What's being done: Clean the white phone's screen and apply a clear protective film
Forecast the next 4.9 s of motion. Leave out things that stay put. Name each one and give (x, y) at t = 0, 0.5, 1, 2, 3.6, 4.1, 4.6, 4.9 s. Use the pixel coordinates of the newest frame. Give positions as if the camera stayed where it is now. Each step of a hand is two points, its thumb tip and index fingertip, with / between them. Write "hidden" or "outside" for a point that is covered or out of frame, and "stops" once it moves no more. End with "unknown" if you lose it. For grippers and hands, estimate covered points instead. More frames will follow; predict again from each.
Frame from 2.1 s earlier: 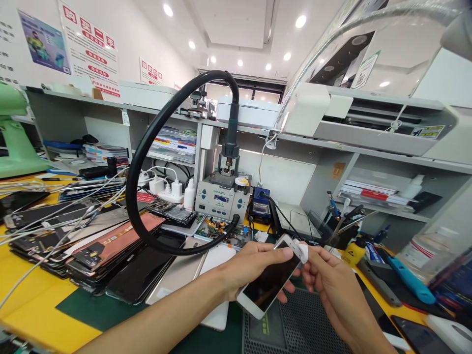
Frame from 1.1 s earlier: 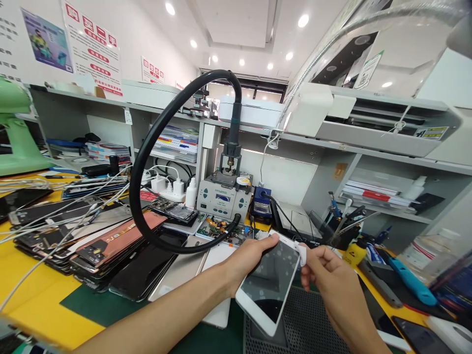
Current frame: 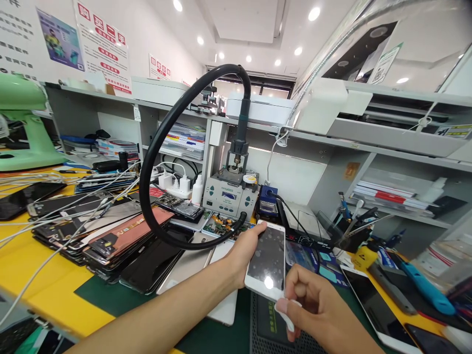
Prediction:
white smartphone: (267, 261) (265, 258) (266, 260) (263, 257) (280, 279) (294, 274) (304, 263) (303, 270)
white cleaning wipe: (285, 315) (287, 300) (283, 298) (268, 290) (292, 271) (313, 269) (319, 269) (315, 259)
left hand: (265, 225)/(268, 240) (260, 226)/(267, 241) (260, 229)/(266, 241) (252, 222)/(269, 239) (288, 248)/(286, 242) (300, 261)/(299, 251) (309, 261)/(315, 262) (323, 280)/(314, 263)
right hand: (274, 301)/(288, 306) (282, 284)/(279, 289) (282, 285)/(279, 290) (279, 297)/(270, 290) (291, 273)/(297, 274) (314, 270)/(317, 270) (318, 259)/(320, 270) (316, 256)/(320, 266)

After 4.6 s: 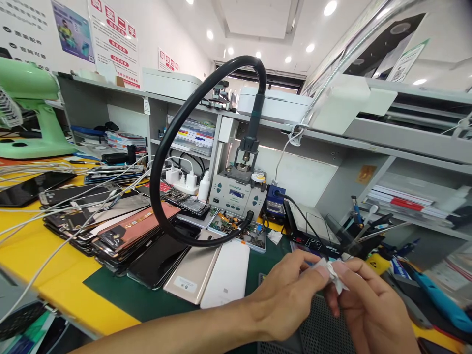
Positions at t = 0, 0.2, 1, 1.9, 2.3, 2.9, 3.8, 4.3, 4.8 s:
white smartphone: (319, 269) (317, 277) (314, 272) (299, 284) (297, 288) (286, 263) (270, 241) (268, 241) (270, 245)
white cleaning wipe: (335, 276) (330, 266) (330, 266) (334, 262) (329, 261) (309, 282) (294, 279) (289, 278) (279, 288)
left hand: (327, 268)/(330, 268) (342, 290)/(328, 270) (322, 280)/(335, 271) (322, 258)/(326, 272) (319, 249)/(321, 271) (295, 226)/(294, 241) (263, 212)/(275, 226) (262, 214)/(272, 224) (260, 216)/(277, 227)
right hand: (334, 266)/(335, 277) (332, 262)/(334, 273) (329, 255)/(333, 268) (333, 252)/(336, 269) (327, 258)/(327, 272) (305, 269)/(309, 294) (297, 277)/(293, 268) (295, 290)/(286, 270) (288, 299)/(277, 277)

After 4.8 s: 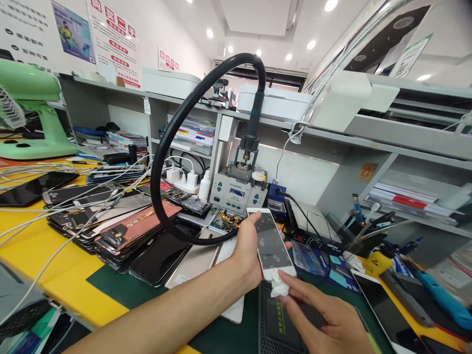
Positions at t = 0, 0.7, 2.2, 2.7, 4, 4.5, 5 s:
white smartphone: (271, 243) (274, 255) (305, 260) (316, 273) (321, 276) (321, 279) (311, 264)
white cleaning wipe: (279, 285) (275, 295) (329, 270) (334, 271) (325, 258) (329, 266) (328, 259)
left hand: (261, 214)/(277, 225) (260, 217)/(281, 239) (315, 252)/(322, 271) (337, 278)/(332, 270) (327, 291)/(334, 276) (329, 290)/(338, 272) (324, 270)/(332, 272)
right hand: (288, 296)/(278, 274) (278, 303)/(276, 306) (318, 275)/(327, 275) (327, 272)/(324, 261) (323, 252)/(331, 271) (320, 255)/(328, 272) (326, 251)/(317, 247)

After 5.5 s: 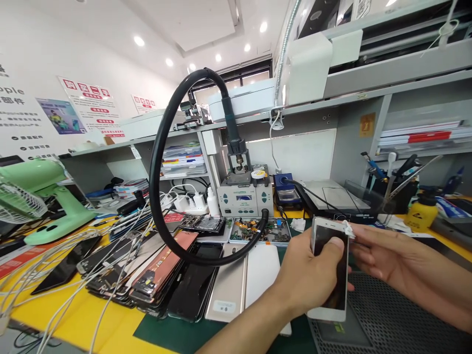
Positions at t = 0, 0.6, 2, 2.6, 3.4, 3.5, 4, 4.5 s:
white smartphone: (330, 269) (331, 273) (294, 239) (292, 238) (307, 248) (309, 250) (310, 252) (302, 246)
white cleaning wipe: (348, 231) (348, 236) (332, 270) (323, 273) (310, 308) (309, 310) (310, 311) (313, 303)
left hand: (345, 238)/(348, 243) (343, 236)/(346, 246) (284, 207)/(294, 216) (278, 207)/(293, 213) (287, 212)/(320, 222) (289, 213)/(325, 224) (295, 209)/(336, 232) (278, 198)/(326, 228)
right hand: (350, 227)/(346, 235) (347, 234)/(349, 243) (327, 262)/(335, 277) (318, 263)/(327, 276) (309, 304)/(304, 307) (310, 308)/(305, 312) (308, 310)/(316, 333) (315, 302)/(316, 316)

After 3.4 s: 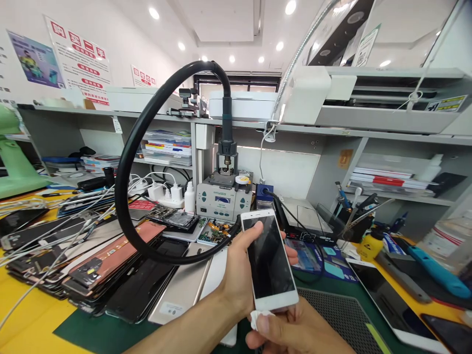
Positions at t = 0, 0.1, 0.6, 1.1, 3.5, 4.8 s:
white smartphone: (268, 260) (270, 261) (271, 264) (264, 256) (265, 273) (220, 215)
white cleaning wipe: (257, 319) (256, 321) (255, 322) (260, 312) hidden (300, 307)
clear protective film: hidden hidden hidden hidden (265, 270) (323, 256)
left hand: (258, 221)/(286, 236) (260, 222)/(290, 239) (266, 220)/(297, 248) (253, 206)/(289, 243) (264, 230)/(285, 244) (207, 193)/(229, 193)
right hand: (257, 315)/(252, 318) (257, 319)/(253, 323) (255, 321)/(258, 345) (263, 314)/(261, 327) (278, 307)/(272, 279) (370, 242)/(367, 238)

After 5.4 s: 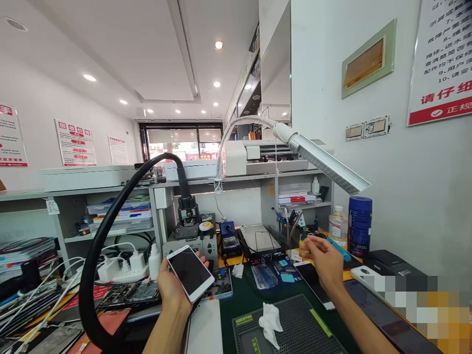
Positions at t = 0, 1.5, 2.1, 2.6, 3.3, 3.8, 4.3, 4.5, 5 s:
clear protective film: (295, 242) (292, 234) (287, 236) (291, 234) (279, 237) (278, 237) (278, 238) (278, 238) (285, 239)
left hand: (170, 259)/(191, 249) (177, 258)/(195, 251) (177, 258)/(196, 250) (177, 258)/(196, 251) (179, 259)/(197, 252) stops
right hand: (305, 238)/(307, 238) (300, 235)/(299, 231) (295, 238)/(296, 239) (298, 238)/(298, 233) (290, 245)/(293, 246) (286, 248)/(288, 246) (284, 251)/(287, 249) stops

